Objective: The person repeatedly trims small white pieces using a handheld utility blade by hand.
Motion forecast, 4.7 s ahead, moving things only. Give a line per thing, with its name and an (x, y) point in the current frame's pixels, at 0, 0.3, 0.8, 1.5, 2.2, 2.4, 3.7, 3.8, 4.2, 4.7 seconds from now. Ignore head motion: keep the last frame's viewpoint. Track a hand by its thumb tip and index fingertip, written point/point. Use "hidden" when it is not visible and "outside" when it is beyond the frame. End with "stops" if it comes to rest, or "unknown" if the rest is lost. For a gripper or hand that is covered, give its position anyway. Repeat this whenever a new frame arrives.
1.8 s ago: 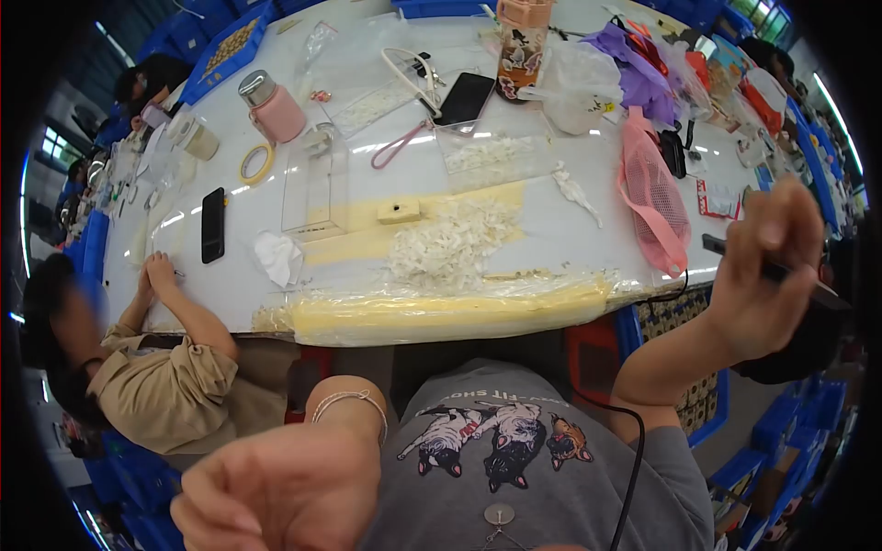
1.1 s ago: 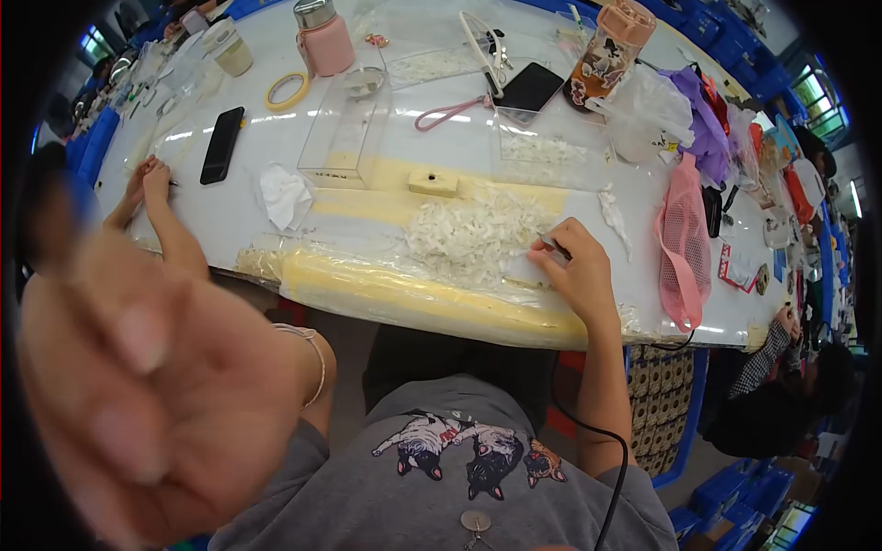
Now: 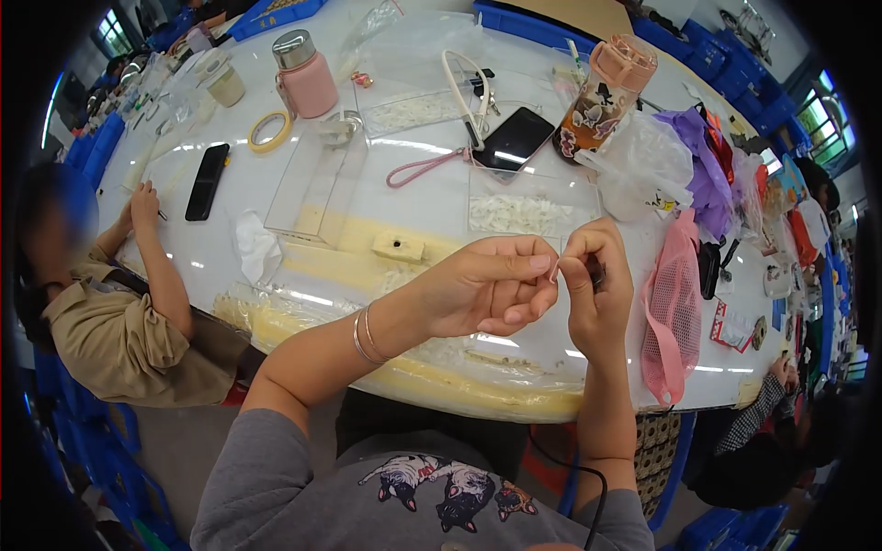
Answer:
metal utility blade: (595, 269) (580, 286) (541, 267) (532, 277) (531, 278) (532, 278) (575, 271) (569, 276) (553, 281) (557, 284)
small white piece: (554, 271) (537, 291) (520, 263) (519, 271) (518, 272) (519, 271) (502, 261) (500, 257) (490, 265) hidden
left hand: (540, 254)/(546, 274) (529, 283)/(535, 296) (508, 252)/(515, 260) (509, 259)/(526, 261) (508, 259)/(522, 262) (507, 259)/(521, 262) (503, 250)/(500, 255) (500, 247)/(490, 252) (489, 247)/(497, 246) (510, 265)/(512, 272)
right hand: (556, 258)/(566, 259) (542, 290)/(553, 286) (534, 277)/(527, 238) (532, 285)/(522, 246) (534, 284)/(522, 246) (532, 287)/(523, 246) (548, 274)/(553, 268) (549, 290)/(557, 281) (539, 298)/(549, 293) (548, 299)/(560, 293)

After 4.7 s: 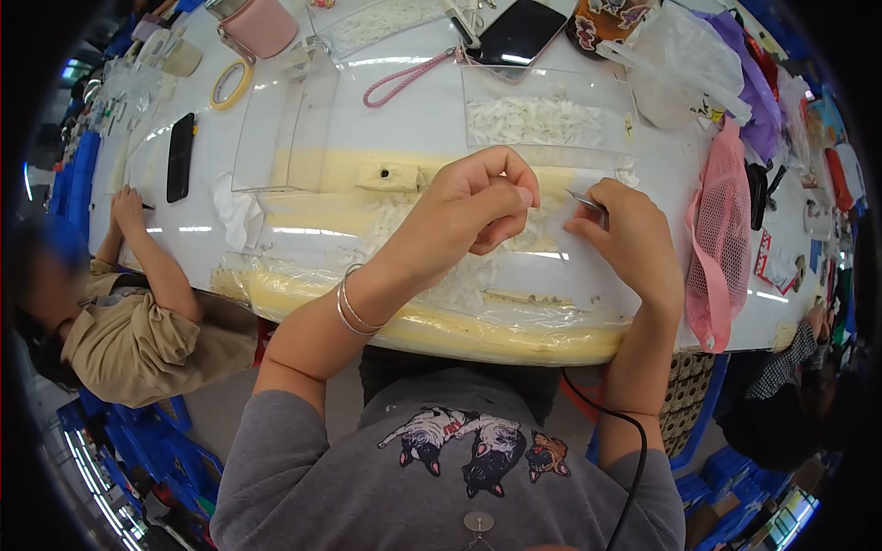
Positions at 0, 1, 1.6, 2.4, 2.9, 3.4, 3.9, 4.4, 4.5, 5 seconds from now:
metal utility blade: (590, 205) (584, 191) (551, 209) (550, 209) (550, 213) (553, 214) (599, 204) (593, 191) (583, 195) (607, 191)
small white piece: hidden (546, 216) (536, 200) (533, 200) (533, 204) (535, 203) (546, 214) (531, 197) (520, 210) hidden
left hand: (528, 190)/(531, 199) (534, 218)/(526, 236) (520, 194)/(520, 222) (519, 195)/(515, 224) (518, 199)/(518, 227) (520, 199)/(517, 227) (535, 219)/(532, 236) (515, 197)/(516, 215) (510, 210)/(519, 220) (551, 211)/(544, 210)
right hand: (580, 223)/(593, 215) (570, 208)/(558, 166) (548, 218)/(528, 163) (548, 220)/(531, 165) (548, 220)/(528, 166) (550, 222)/(531, 167) (544, 214)/(547, 191) (578, 206)/(580, 196) (571, 212)/(572, 200) (561, 210)/(565, 210)

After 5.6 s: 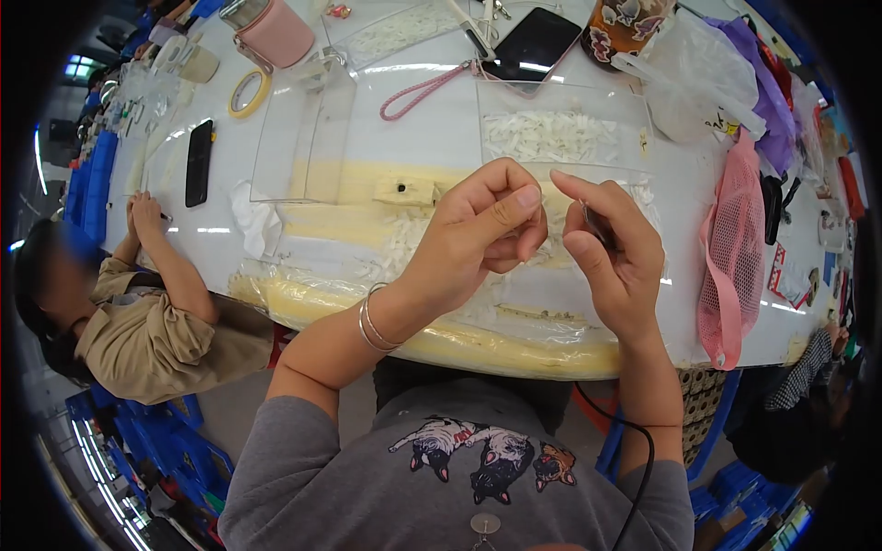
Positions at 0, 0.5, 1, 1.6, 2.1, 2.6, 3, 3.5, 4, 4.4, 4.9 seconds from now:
metal utility blade: (595, 223) (605, 248) (562, 230) (564, 233) (564, 230) (564, 230) (582, 211) (616, 232) (601, 239) (595, 247) (587, 248)
small white piece: (565, 224) (562, 228) (549, 215) (549, 220) (549, 222) (548, 218) (548, 220) (562, 228) (511, 235) hidden hidden
left hand: (530, 186)/(528, 207) (549, 214)/(549, 230) (530, 204)/(533, 217) (530, 210)/(536, 218) (529, 213)/(541, 220) (536, 216)/(528, 221) (537, 212)/(537, 223) (553, 227)/(547, 241) (507, 206)/(492, 222) (496, 181)/(483, 210) (511, 186)/(501, 212)
right hand: (556, 234)/(561, 194) (576, 220)/(576, 211) (560, 236)/(552, 177) (561, 238)/(546, 186) (561, 240)/(549, 186) (560, 238)/(548, 183) (572, 219)/(571, 168) (569, 231)/(572, 222) (587, 267)/(596, 246) (583, 271)/(593, 258) (579, 264)/(587, 253)

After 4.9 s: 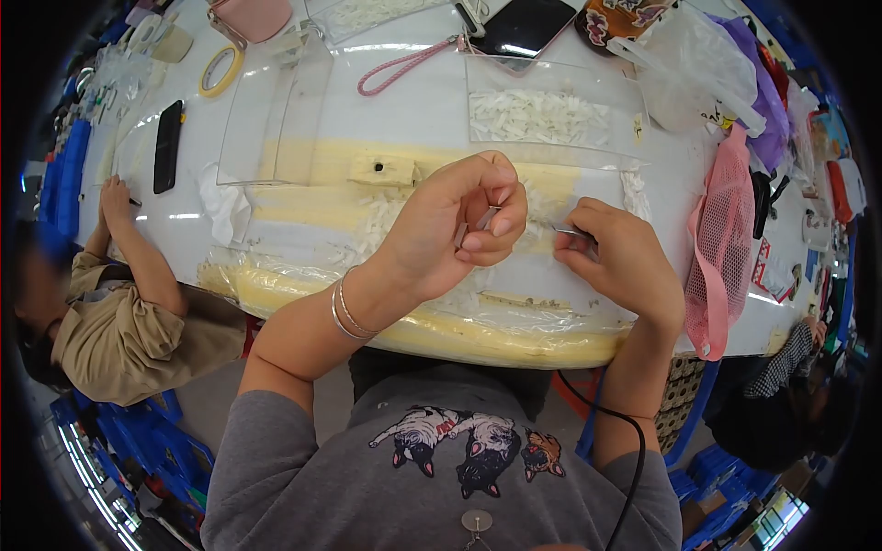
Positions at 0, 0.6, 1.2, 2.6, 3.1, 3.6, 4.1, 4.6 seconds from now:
metal utility blade: (576, 234) (594, 215) (604, 220) (628, 241) (617, 236) (561, 215) stops
small white piece: hidden (556, 222) (546, 223) (554, 214) (555, 210) (545, 205) stops
left hand: (502, 167)/(491, 194) (548, 218)/(551, 223) (547, 214)/(549, 224) (548, 203)/(539, 208) (550, 202)/(546, 228) (532, 185)/(560, 202) (531, 186)/(554, 204) (530, 187)/(544, 206)
right hand: (568, 250)/(575, 239) (570, 223)/(579, 208) (596, 233)/(592, 219) (558, 226)/(565, 211) (561, 212)/(558, 193) (554, 223)/(543, 161) stops

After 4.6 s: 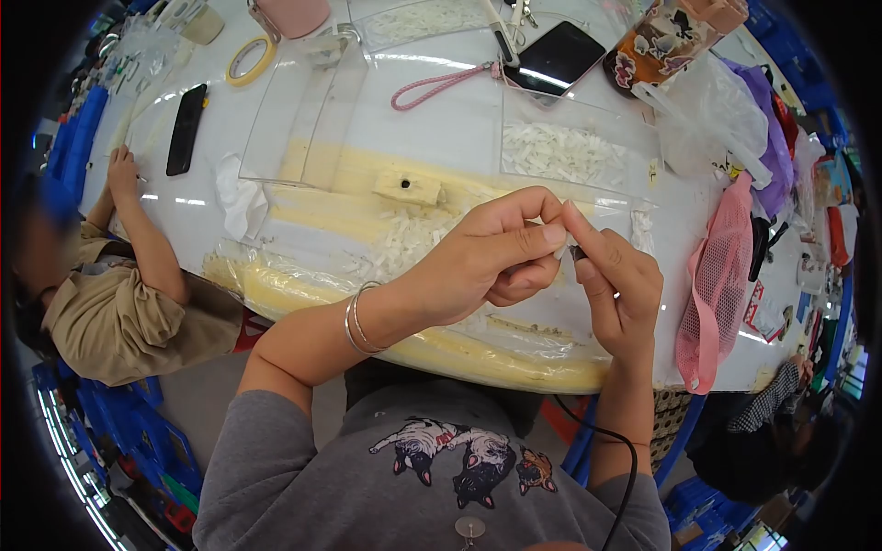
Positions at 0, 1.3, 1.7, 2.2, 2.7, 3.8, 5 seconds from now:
metal utility blade: (576, 252) (622, 250) (626, 259) (572, 269) (612, 262) (569, 301) (589, 276)
small white piece: (564, 245) (568, 251) (570, 262) (529, 245) hidden hidden hidden
left hand: (558, 225)/(566, 243) (563, 231)/(565, 249) (568, 241)/(564, 260) (532, 216)/(512, 234) (563, 261)/(542, 271) (552, 215)/(541, 237) (561, 269)/(565, 284)
right hand: (573, 263)/(569, 206) (585, 252)/(594, 214) (584, 241)/(596, 238) (564, 284)/(573, 274) (584, 275)/(594, 261) (564, 315)/(572, 305) (588, 285)/(579, 229)

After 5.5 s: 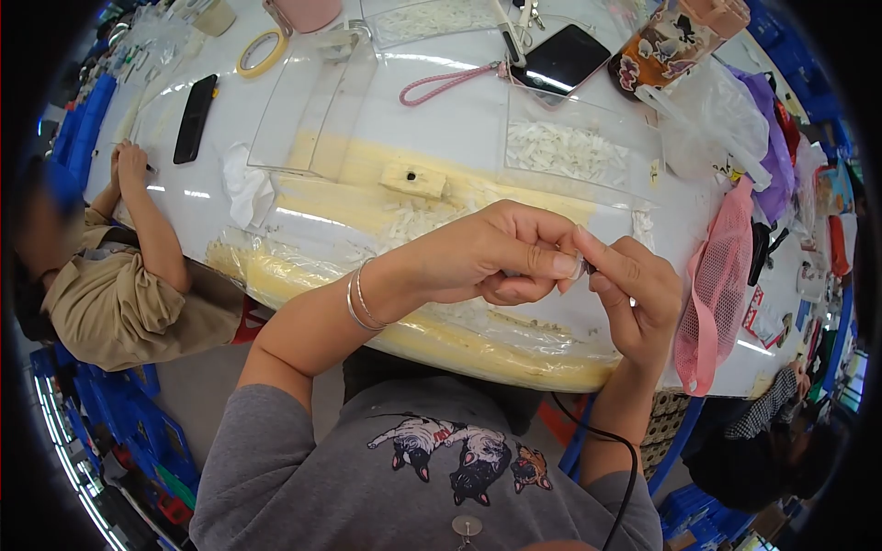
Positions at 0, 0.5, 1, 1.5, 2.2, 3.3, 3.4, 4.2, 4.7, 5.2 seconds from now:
metal utility blade: (588, 267) (589, 275) (588, 265) (612, 268) (630, 238) (624, 263) (625, 262) (564, 243) stops
left hand: (561, 264)/(576, 276) (573, 259)/(567, 284) (562, 258)/(580, 267) (569, 270)/(590, 277) (596, 148)/(602, 157) (577, 239)/(561, 255) (575, 244)/(562, 262) (547, 220)/(546, 243) (542, 227)/(541, 244) unknown
right hand: (588, 274)/(584, 224) (586, 282)/(579, 230) (584, 274)/(580, 224) (581, 279)/(580, 242) (604, 242)/(603, 228) (578, 248)/(586, 235) (576, 253)/(585, 240) (561, 252)/(565, 197) stops

